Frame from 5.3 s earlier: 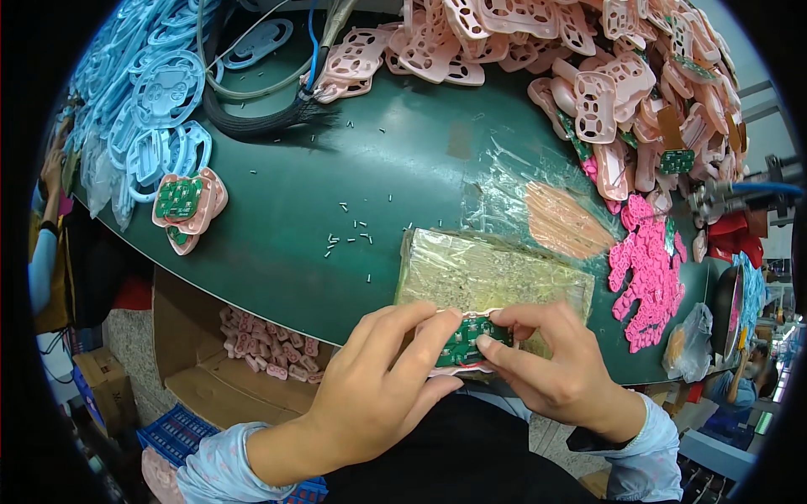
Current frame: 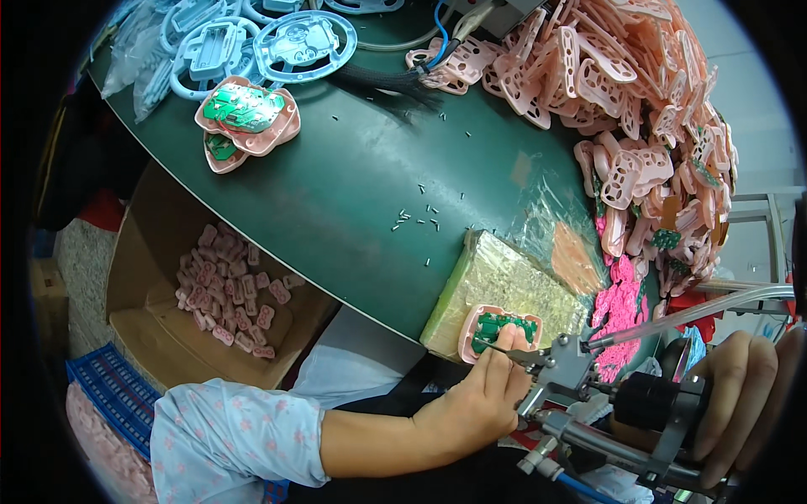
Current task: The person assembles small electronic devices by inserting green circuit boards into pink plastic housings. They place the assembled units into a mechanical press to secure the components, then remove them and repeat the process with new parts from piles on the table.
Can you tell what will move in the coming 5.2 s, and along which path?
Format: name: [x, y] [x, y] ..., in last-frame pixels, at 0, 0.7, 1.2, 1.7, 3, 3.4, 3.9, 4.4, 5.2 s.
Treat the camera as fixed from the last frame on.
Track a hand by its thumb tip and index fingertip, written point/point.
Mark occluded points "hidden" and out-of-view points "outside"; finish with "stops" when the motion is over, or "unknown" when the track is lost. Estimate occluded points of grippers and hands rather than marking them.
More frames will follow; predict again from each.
pink housing with green circuit board: [501, 333] [502, 318] [543, 330] [543, 330] [543, 330] [543, 330] [543, 330] [499, 333] [542, 339]
pink perforated front cover: hidden [589, 67] [585, 58] [536, 51] [663, 323] [651, 333] [690, 397] [597, 354] [611, 370]
bright pink rubber button pad: hidden hidden hidden [617, 329] [592, 310] [582, 317] [576, 393] [554, 345] [544, 363]
black power screwdriver with blue hose: hidden [774, 268] [756, 226] stops
left hand: [497, 389]/[500, 361] [489, 340]/[503, 278] [564, 159]/[575, 139] [538, 54]/[516, 21] [617, 305]/[604, 245] [590, 337]/[592, 276] [583, 390]/[573, 338] [477, 357]/[517, 293] [537, 384]/[533, 331]

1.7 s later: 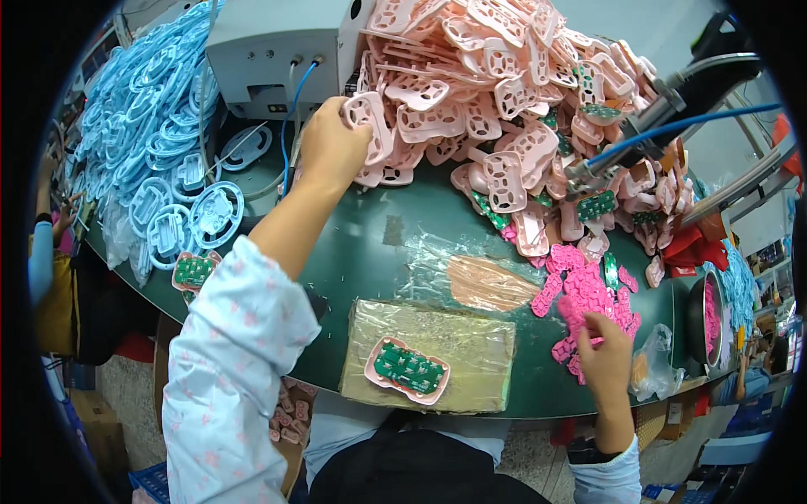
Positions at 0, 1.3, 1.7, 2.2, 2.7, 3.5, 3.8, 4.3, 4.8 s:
pink housing with green circuit board: [407, 370] [407, 370] [407, 370] [407, 370] [413, 374] [441, 370] [440, 399] [433, 409] [442, 366]
pink perforated front cover: [366, 126] [433, 342] [431, 354] [410, 420] [439, 378] [410, 393] [413, 412] [411, 384] [431, 377]
bright pink rubber button pad: [583, 321] [451, 336] [452, 344] [444, 415] [472, 370] [447, 391] [445, 424] [434, 376] hidden
left hand: [366, 129]/[342, 110] [434, 330]/[453, 271] [460, 360]/[460, 302] [428, 412]/[464, 363] [406, 398]/[407, 339] [426, 411]/[423, 367] [416, 428]/[423, 388] [406, 369]/[423, 370] [418, 389]/[421, 355]
right hand: [580, 329]/[583, 315] [469, 358]/[468, 356] [474, 344]/[493, 331] [487, 405]/[483, 378] [500, 370]/[502, 370] [474, 391]/[483, 377] [475, 416]/[468, 371] [456, 409]/[454, 381] [454, 382]/[457, 353]

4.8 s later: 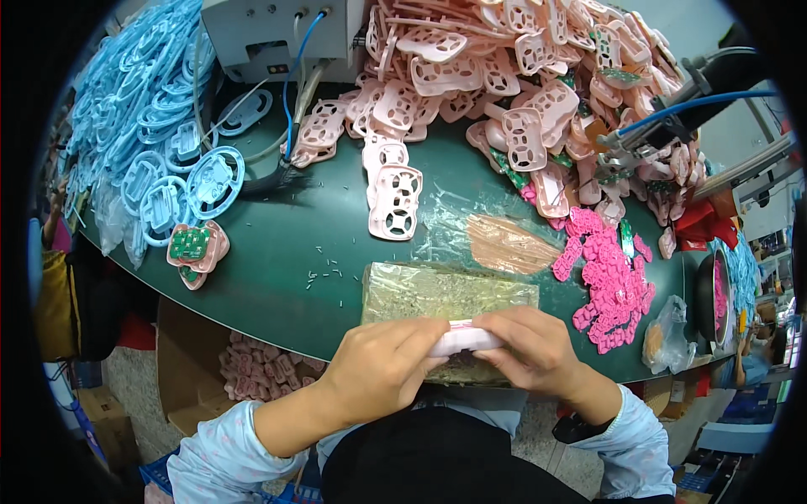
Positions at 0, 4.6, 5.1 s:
pink housing with green circuit board: [464, 335] [460, 327] [452, 377]
pink perforated front cover: [464, 346] [467, 348] [457, 390]
left hand: [439, 361]/[443, 323] [430, 371]/[453, 326] [432, 406]/[461, 359]

